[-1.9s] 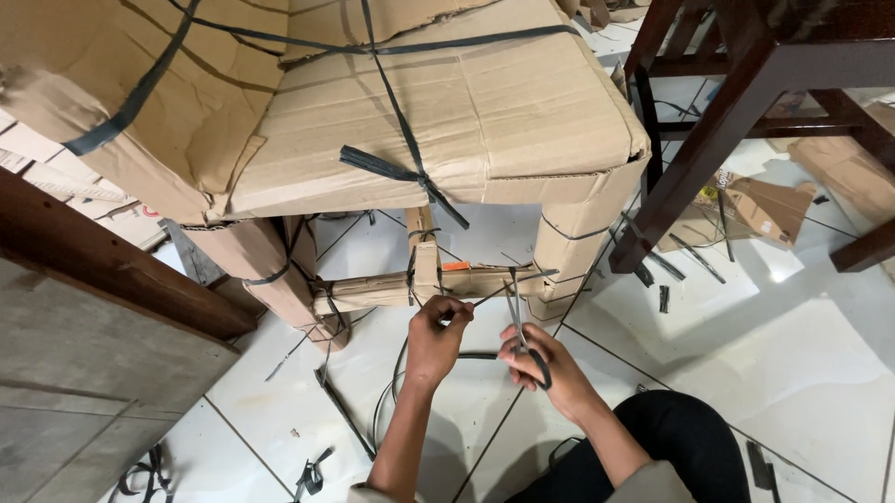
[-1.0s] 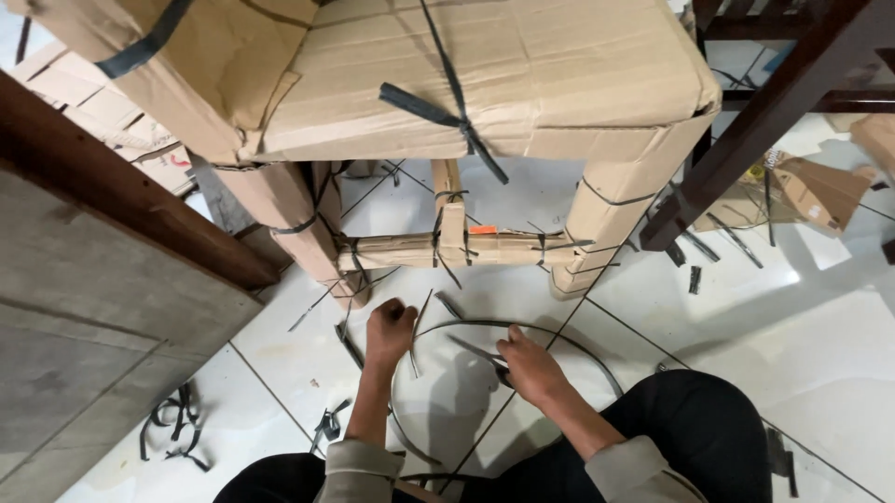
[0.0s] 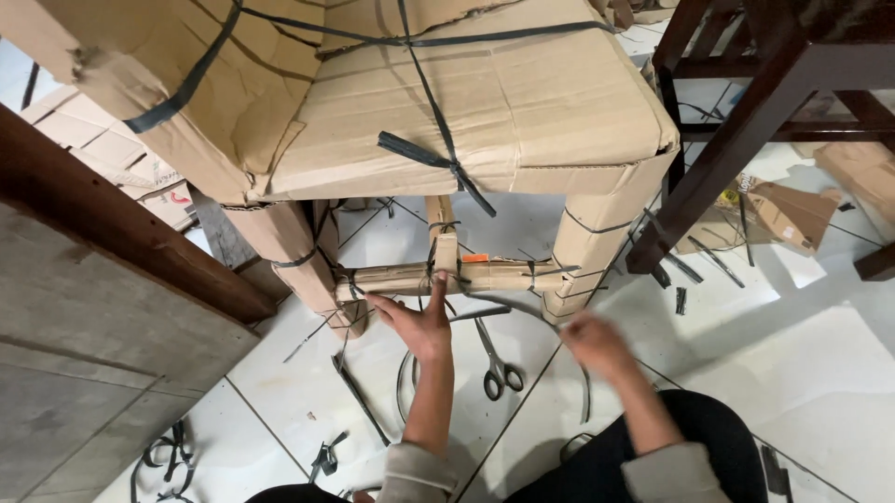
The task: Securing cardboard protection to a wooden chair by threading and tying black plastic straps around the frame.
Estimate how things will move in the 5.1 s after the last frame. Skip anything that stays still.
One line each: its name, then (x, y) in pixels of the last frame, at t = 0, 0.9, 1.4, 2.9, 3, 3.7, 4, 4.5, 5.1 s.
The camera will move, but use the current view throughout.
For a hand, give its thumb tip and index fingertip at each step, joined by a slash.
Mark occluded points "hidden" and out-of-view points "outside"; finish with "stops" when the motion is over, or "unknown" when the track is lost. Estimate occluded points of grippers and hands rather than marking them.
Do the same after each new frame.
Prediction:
cardboard-wrapped wooden chair: (434, 98) (427, 102) (412, 92) (358, 53) (357, 52) (296, 58) (281, 71) (248, 73) (283, 84)
curved black plastic strap: (554, 327) (551, 365) (547, 425) hidden hidden hidden hidden (519, 122) (550, 101)
left hand: (442, 276)/(366, 293) (425, 273)/(351, 272) (410, 266)/(346, 265) (405, 295)/(353, 289) (400, 299)/(348, 287) (283, 289)/(247, 290) (286, 291)/(241, 323) (537, 174)/(463, 147) (536, 183)/(508, 165)
right hand: (568, 334)/(571, 335) (512, 340)/(528, 303) (479, 348)/(506, 311) (531, 111)/(556, 90) (528, 113)/(553, 97) (481, 169)/(510, 147) (465, 221)/(499, 184) (476, 234)/(487, 200) (501, 272)/(517, 249)

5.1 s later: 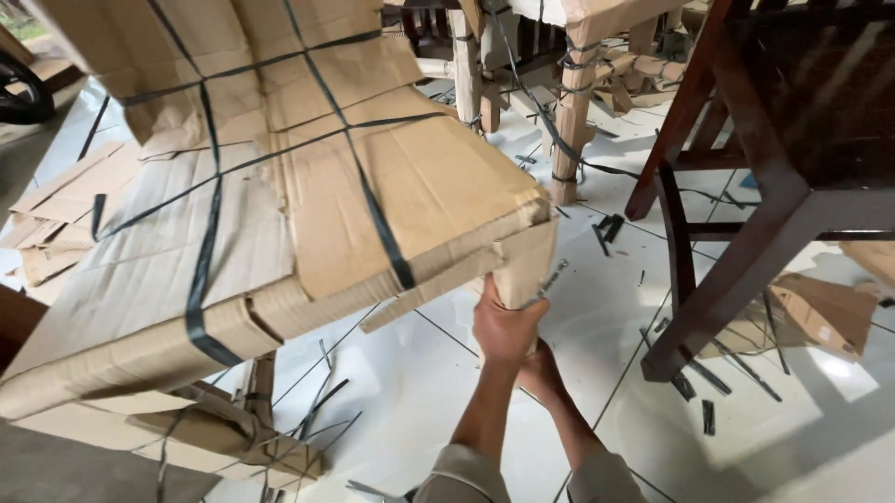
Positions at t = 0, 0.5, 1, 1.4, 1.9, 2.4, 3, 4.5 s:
cardboard-wrapped wooden chair: (287, 203) (298, 197) (306, 221) (328, 197) (328, 205) (295, 209) (282, 225) (282, 225)
curved black plastic strap: (554, 278) (542, 355) (506, 384) hidden hidden hidden hidden hidden
left hand: (547, 303)/(515, 280) (527, 382)/(514, 322) (509, 406)/(470, 341) (246, 441)/(212, 433) (211, 373)/(219, 398) (386, 412)/(371, 390) (487, 463)/(464, 409) (501, 452)/(431, 418)
right hand: (515, 380)/(532, 353) (482, 414)/(511, 390) (488, 415)/(510, 392) (511, 376)/(530, 360) (469, 433)/(490, 413) (473, 448)/(490, 401) (465, 464)/(489, 405) (464, 460)/(483, 410)

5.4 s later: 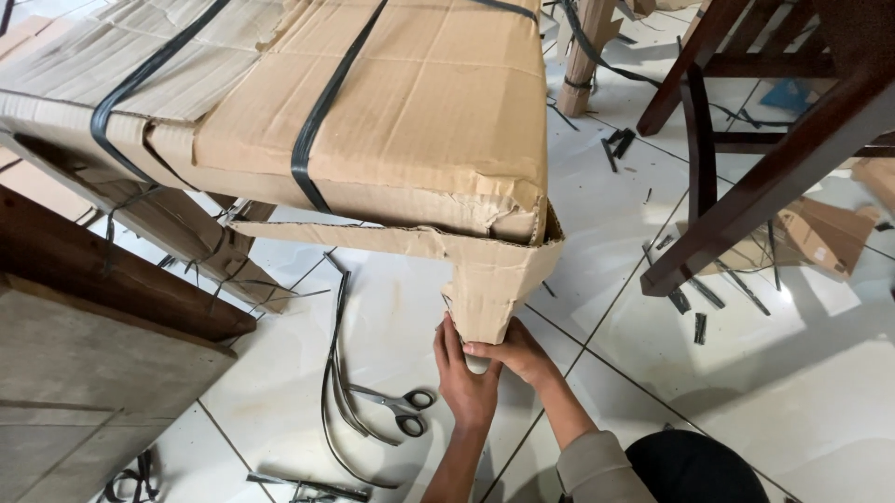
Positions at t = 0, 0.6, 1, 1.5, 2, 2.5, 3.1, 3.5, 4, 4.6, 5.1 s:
black plastic tying strap: (337, 349) (337, 349) (337, 349) (337, 349) (337, 349) (328, 370) (426, 328) (450, 364) (437, 401) (470, 408) (492, 434)
long black plastic strap: (326, 394) (326, 394) (326, 394) (326, 394) (326, 394) (320, 404) (344, 367) (409, 363) (381, 362) stops
left hand: (500, 359)/(447, 317) (504, 351)/(483, 307) (506, 351)/(491, 307) (499, 345)/(482, 321) (455, 378)/(413, 340) (343, 424)/(318, 407) (372, 411)/(372, 399) (440, 416)/(444, 400) (388, 407)/(395, 394) (463, 418)/(468, 403) (483, 423)/(496, 429)
right hand: (473, 353)/(465, 319) (449, 344)/(490, 301) (456, 346)/(483, 299) (457, 349)/(486, 303) (461, 343)/(507, 315) (380, 450)/(381, 429) (470, 373)/(472, 373) (488, 396)/(495, 398) (474, 412)/(479, 419) (469, 399)/(477, 394) (474, 398)/(470, 401)

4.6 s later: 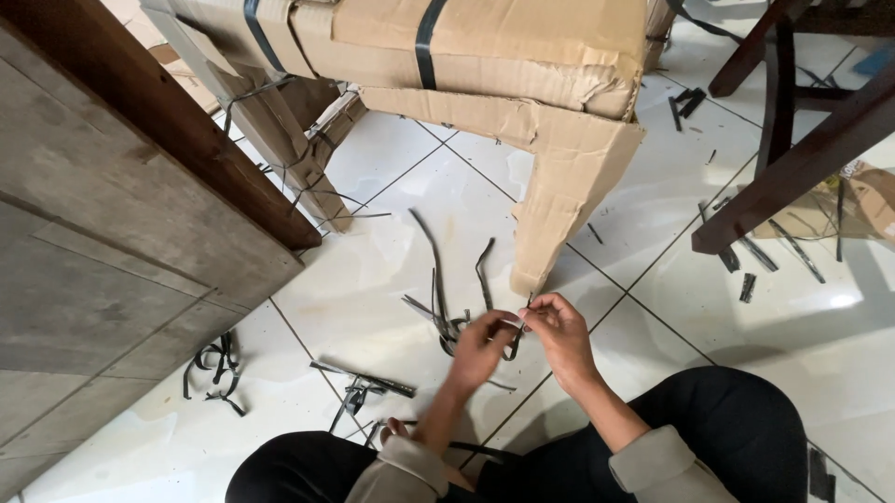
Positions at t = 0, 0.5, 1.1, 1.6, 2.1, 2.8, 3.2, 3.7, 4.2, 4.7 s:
black plastic tying strap: (517, 324) (536, 348) (531, 347) (531, 340) (523, 335) (527, 334) (532, 331) (529, 319) (524, 295) (568, 280)
left hand: (510, 331)/(516, 320) (528, 337)/(540, 344) (517, 334)/(525, 329) (518, 313)/(526, 320) (526, 314)/(527, 317) (527, 309)/(528, 309) (528, 301)/(528, 303) (521, 300)/(524, 307) (520, 339)/(524, 310) (478, 317)/(472, 324)
right hand: (519, 311)/(528, 308) (525, 310)/(520, 314) (521, 314)/(520, 315) (534, 304)/(533, 306) (533, 303)/(536, 293) (537, 298)/(535, 297) (539, 300)/(534, 302) (543, 299)/(537, 305) (543, 310)/(533, 301) (590, 269)/(590, 280)

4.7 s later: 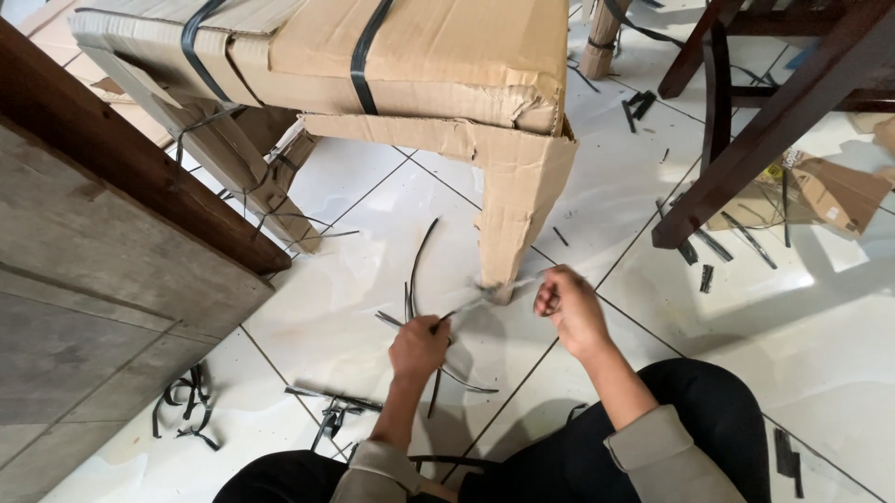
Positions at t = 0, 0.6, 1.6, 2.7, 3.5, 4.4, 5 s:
black plastic tying strap: (529, 282) hidden (537, 294) (501, 293) (498, 281) (511, 306) (521, 288)
narrow black plastic strip: (459, 309) (412, 315) stops
left hand: (448, 326)/(443, 334) (438, 343)/(398, 313) (503, 328)/(514, 343) (488, 279)/(495, 239) (476, 264)/(480, 259) (504, 288)/(509, 271) (513, 306)/(525, 285)
right hand: (548, 269)/(548, 281) (649, 255)/(635, 258) (568, 262)/(564, 256) (527, 259)/(520, 249) (526, 255)/(526, 252) (520, 317)/(519, 316) (520, 308)/(518, 307)

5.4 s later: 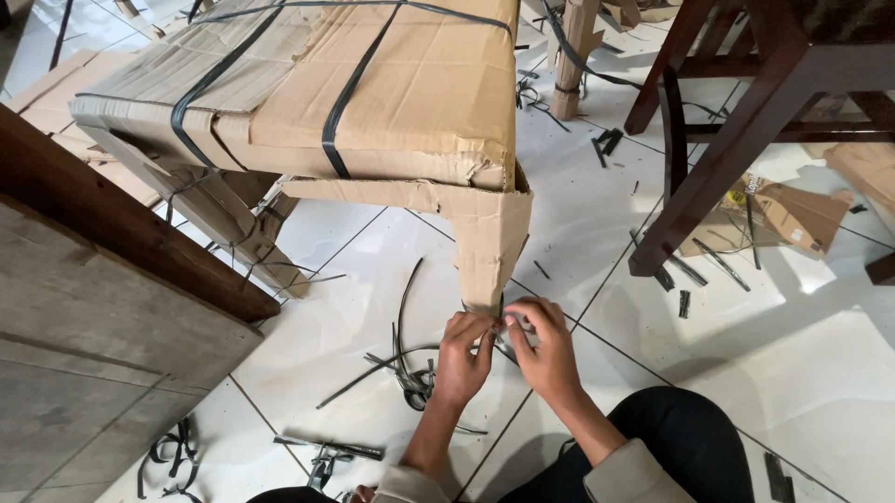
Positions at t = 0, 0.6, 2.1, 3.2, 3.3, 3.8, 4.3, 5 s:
black plastic tying strap: (498, 324) (493, 325) (490, 312) (496, 306) stops
left hand: (494, 327)/(505, 325) (489, 328)/(493, 329) (475, 318)/(471, 341) (490, 321)/(484, 315) (484, 326)/(472, 312) (495, 331)/(493, 343) (490, 311)/(493, 302) (488, 317)/(495, 311)
right hand: (511, 317)/(504, 312) (498, 339)/(490, 315) (522, 294)/(522, 302) (522, 285)/(520, 292) (515, 289)/(513, 297) (509, 301)/(506, 303) (515, 310)/(506, 311) (500, 309)/(495, 307)

